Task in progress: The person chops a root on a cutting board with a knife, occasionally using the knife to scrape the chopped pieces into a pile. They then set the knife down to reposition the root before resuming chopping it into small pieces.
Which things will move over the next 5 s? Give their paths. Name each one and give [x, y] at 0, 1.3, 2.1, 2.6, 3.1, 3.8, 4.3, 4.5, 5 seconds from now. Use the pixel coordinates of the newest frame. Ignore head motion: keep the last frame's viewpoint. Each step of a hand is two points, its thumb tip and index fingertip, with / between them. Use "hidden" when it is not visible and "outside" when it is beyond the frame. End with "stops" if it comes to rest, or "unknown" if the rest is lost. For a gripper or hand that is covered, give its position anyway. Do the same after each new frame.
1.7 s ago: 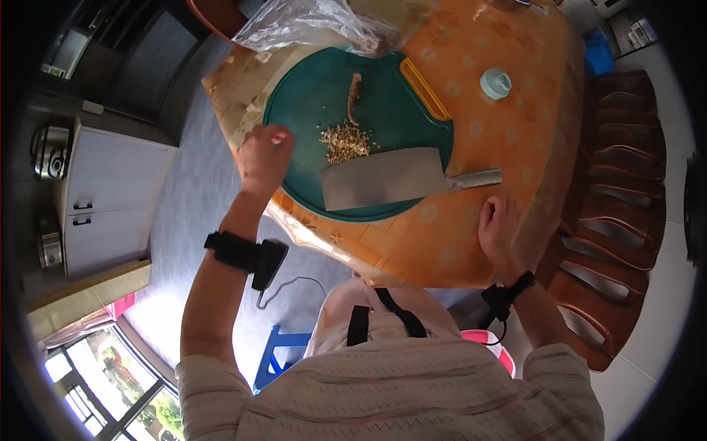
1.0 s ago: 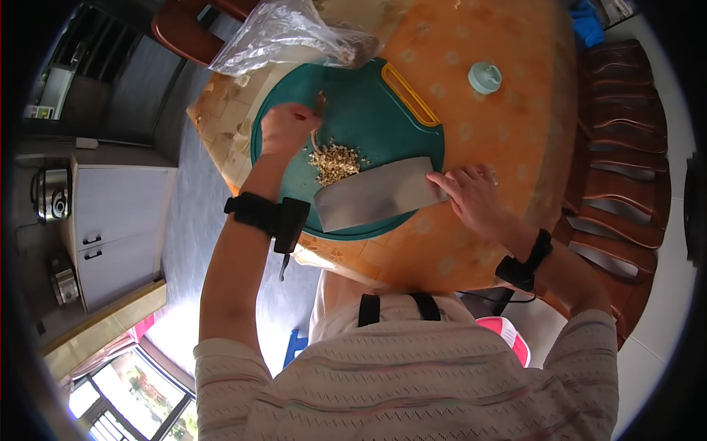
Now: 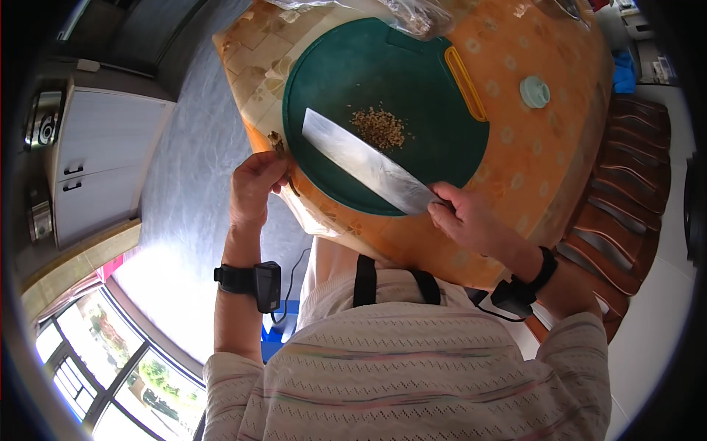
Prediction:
steel cleaver: [372, 168] [394, 119] [384, 133] [390, 128] [360, 130] [338, 126] [335, 129] [351, 139] [340, 129]
long curved brown root: [284, 164] [293, 163] [318, 141] [337, 142] [330, 145] stops
pile of chopped root bits: [379, 127] [359, 119] [389, 116] stops
left hand: [281, 163]/[284, 157] [291, 162]/[290, 157] [317, 154]/[316, 140] [328, 155]/[324, 147] [332, 148]/[329, 142] [335, 57]/[335, 38] [335, 64]/[336, 50] [341, 67]/[342, 55] [346, 63]/[347, 52]
right hand: [431, 208]/[426, 202] [454, 159]/[448, 153] [439, 184]/[435, 171] [432, 181]/[437, 174] [408, 186]/[416, 180] [389, 171]/[397, 165] [392, 183]/[395, 173] [393, 186]/[395, 176] [391, 186]/[391, 178]

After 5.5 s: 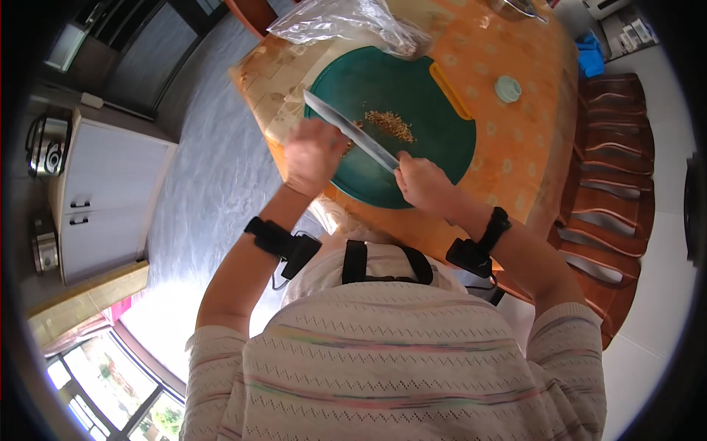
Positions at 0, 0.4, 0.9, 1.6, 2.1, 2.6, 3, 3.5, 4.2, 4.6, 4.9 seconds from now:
steel cleaver: [355, 133] [358, 131] [374, 111] [356, 131] [358, 137] [363, 146] [357, 140] [362, 143] [361, 139] [358, 138] [356, 130]
left hand: [338, 133]/[335, 125] [346, 155]/[343, 150] [346, 152]/[344, 151] [341, 147]/[340, 144] [361, 84]/[359, 80] [364, 91]/[364, 88] [359, 92]/[358, 92] [363, 90]/[363, 89] [367, 87]/[368, 86] [361, 81]/[359, 70] [344, 154]/[340, 147]
right hand: [397, 173]/[404, 173] [399, 165]/[411, 168] [406, 163]/[419, 165] [392, 167]/[403, 167] [393, 175]/[400, 171] [388, 181]/[398, 178] [388, 179]/[396, 176] [392, 185]/[397, 178] [389, 177]/[397, 176] [390, 182]/[396, 178] [394, 175]/[402, 175]

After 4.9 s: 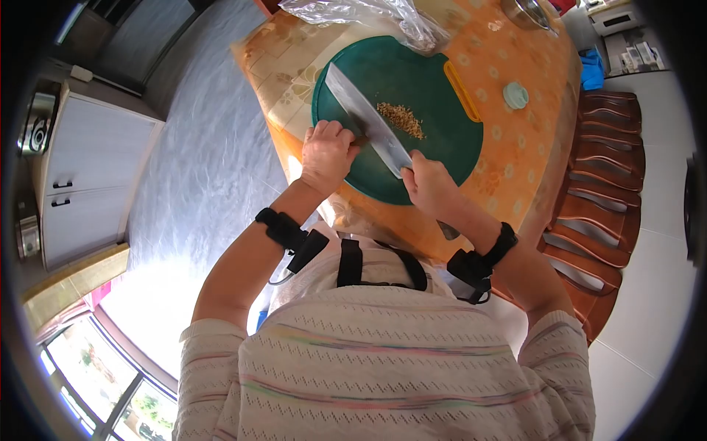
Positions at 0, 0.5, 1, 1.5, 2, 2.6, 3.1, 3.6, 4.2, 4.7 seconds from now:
steel cleaver: [370, 121] [377, 114] [354, 110] [340, 107] [399, 100] [427, 114] [397, 130] [383, 124] [376, 123] [379, 134]
long curved brown root: [357, 141] [356, 138] [352, 140] [354, 135] [347, 93] [361, 87] stops
short root segment: hidden hidden hidden [371, 126] [371, 126] [380, 128] [387, 143] [381, 140] stops
left hand: [354, 145]/[351, 137] [352, 142]/[347, 142] [354, 140]/[342, 146] [355, 139]/[343, 147] [347, 97]/[337, 96] [367, 135]/[376, 126] [373, 148]/[380, 140] [369, 149]/[375, 140] [371, 148]/[376, 140] [353, 95]/[358, 91]
right hand: [405, 172]/[413, 172] [408, 163]/[417, 163] [391, 154]/[401, 156] [380, 159]/[387, 153] [421, 153]/[430, 156] [454, 167]/[460, 173] [438, 161]/[447, 161] [435, 147]/[444, 146] [431, 156]/[439, 150] [431, 170]/[433, 162]

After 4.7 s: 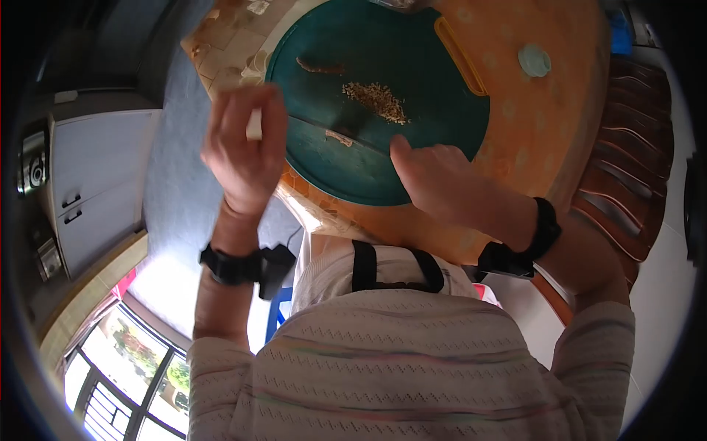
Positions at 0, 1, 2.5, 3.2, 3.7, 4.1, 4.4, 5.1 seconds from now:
steel cleaver: [337, 133] [337, 127] [339, 117] [338, 121] [338, 114] [337, 116] [336, 122] [335, 129]
left hand: [283, 102]/[287, 96] [323, 66]/[324, 60] [281, 100]/[281, 91] [332, 146]/[333, 139] [329, 146]/[332, 137] [317, 138]/[320, 130] [305, 35]/[311, 18] [318, 51]/[319, 31]
right hand: [408, 174]/[410, 165] [404, 176]/[409, 170] [399, 157]/[408, 151] [396, 158]/[408, 151] [393, 151]/[409, 147] [396, 158]/[407, 153] [396, 163]/[404, 156] [403, 180]/[403, 166]

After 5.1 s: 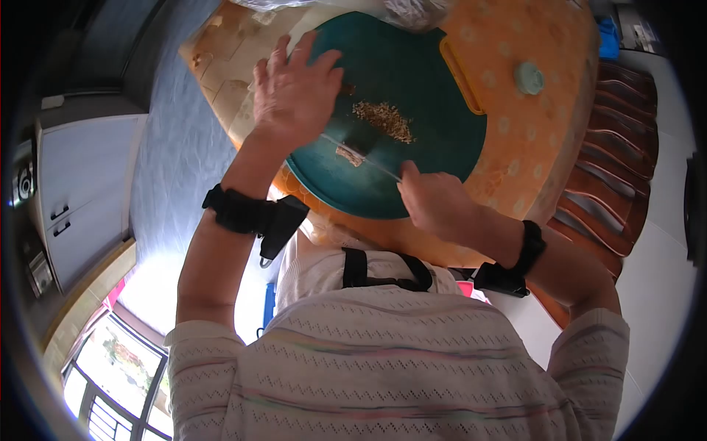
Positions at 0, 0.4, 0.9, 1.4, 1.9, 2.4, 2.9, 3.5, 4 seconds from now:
steel cleaver: [347, 149] [349, 156] [350, 155] [340, 150] [342, 145] [350, 137] [359, 137] [351, 140] [340, 138]
left hand: [335, 73]/[334, 50] [340, 74]/[338, 54] [344, 77]/[339, 57] [333, 78]/[330, 60] [328, 71]/[329, 56] [338, 162]/[342, 156] [343, 162]/[346, 156] unknown
right hand: [411, 198]/[412, 185] [410, 202]/[409, 191] [408, 201]/[410, 189] [407, 199]/[409, 188] [410, 194]/[409, 184] [402, 178]/[412, 174] [406, 173]/[417, 166] [403, 175]/[412, 167] [398, 175]/[410, 171]

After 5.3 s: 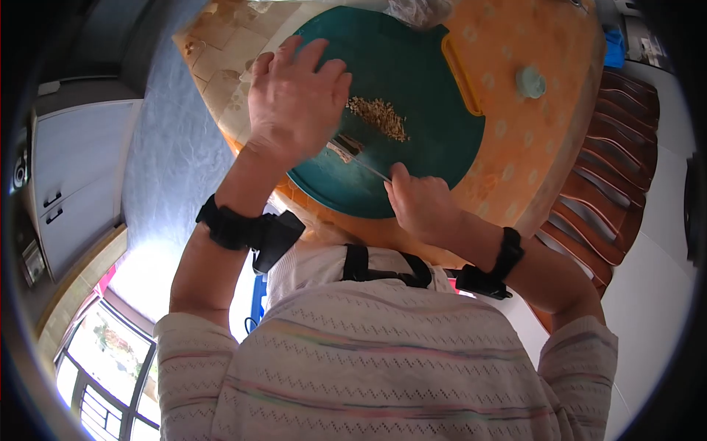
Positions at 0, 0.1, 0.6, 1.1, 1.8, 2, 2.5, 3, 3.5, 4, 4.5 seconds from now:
steel cleaver: [342, 149] [342, 149] [340, 154] [340, 151] [329, 145] [336, 136] [339, 136] [337, 135] [346, 127] [391, 120] [405, 126]
short root segment: [344, 148] [344, 148] [344, 148] [344, 148] [344, 148] [344, 148] [343, 150] [335, 150] [337, 143] [344, 139] [359, 138]
left hand: [336, 75]/[333, 66] [338, 77]/[335, 68] [338, 79]/[334, 68] [337, 81]/[334, 69] [325, 76]/[329, 65] [302, 129]/[305, 118] [331, 164]/[336, 159] [330, 168]/[333, 164] [322, 166]/[328, 158] [326, 153]/[341, 146] [348, 145]/[360, 137]
right hand: [385, 189]/[397, 185] [387, 191]/[397, 186] [391, 197]/[393, 190] [389, 198]/[392, 190] [391, 190]/[393, 180] [391, 184]/[397, 178] [384, 176]/[396, 171] [385, 175]/[394, 171] [395, 177]/[408, 173] [429, 176]/[442, 171] [437, 183]/[450, 179]

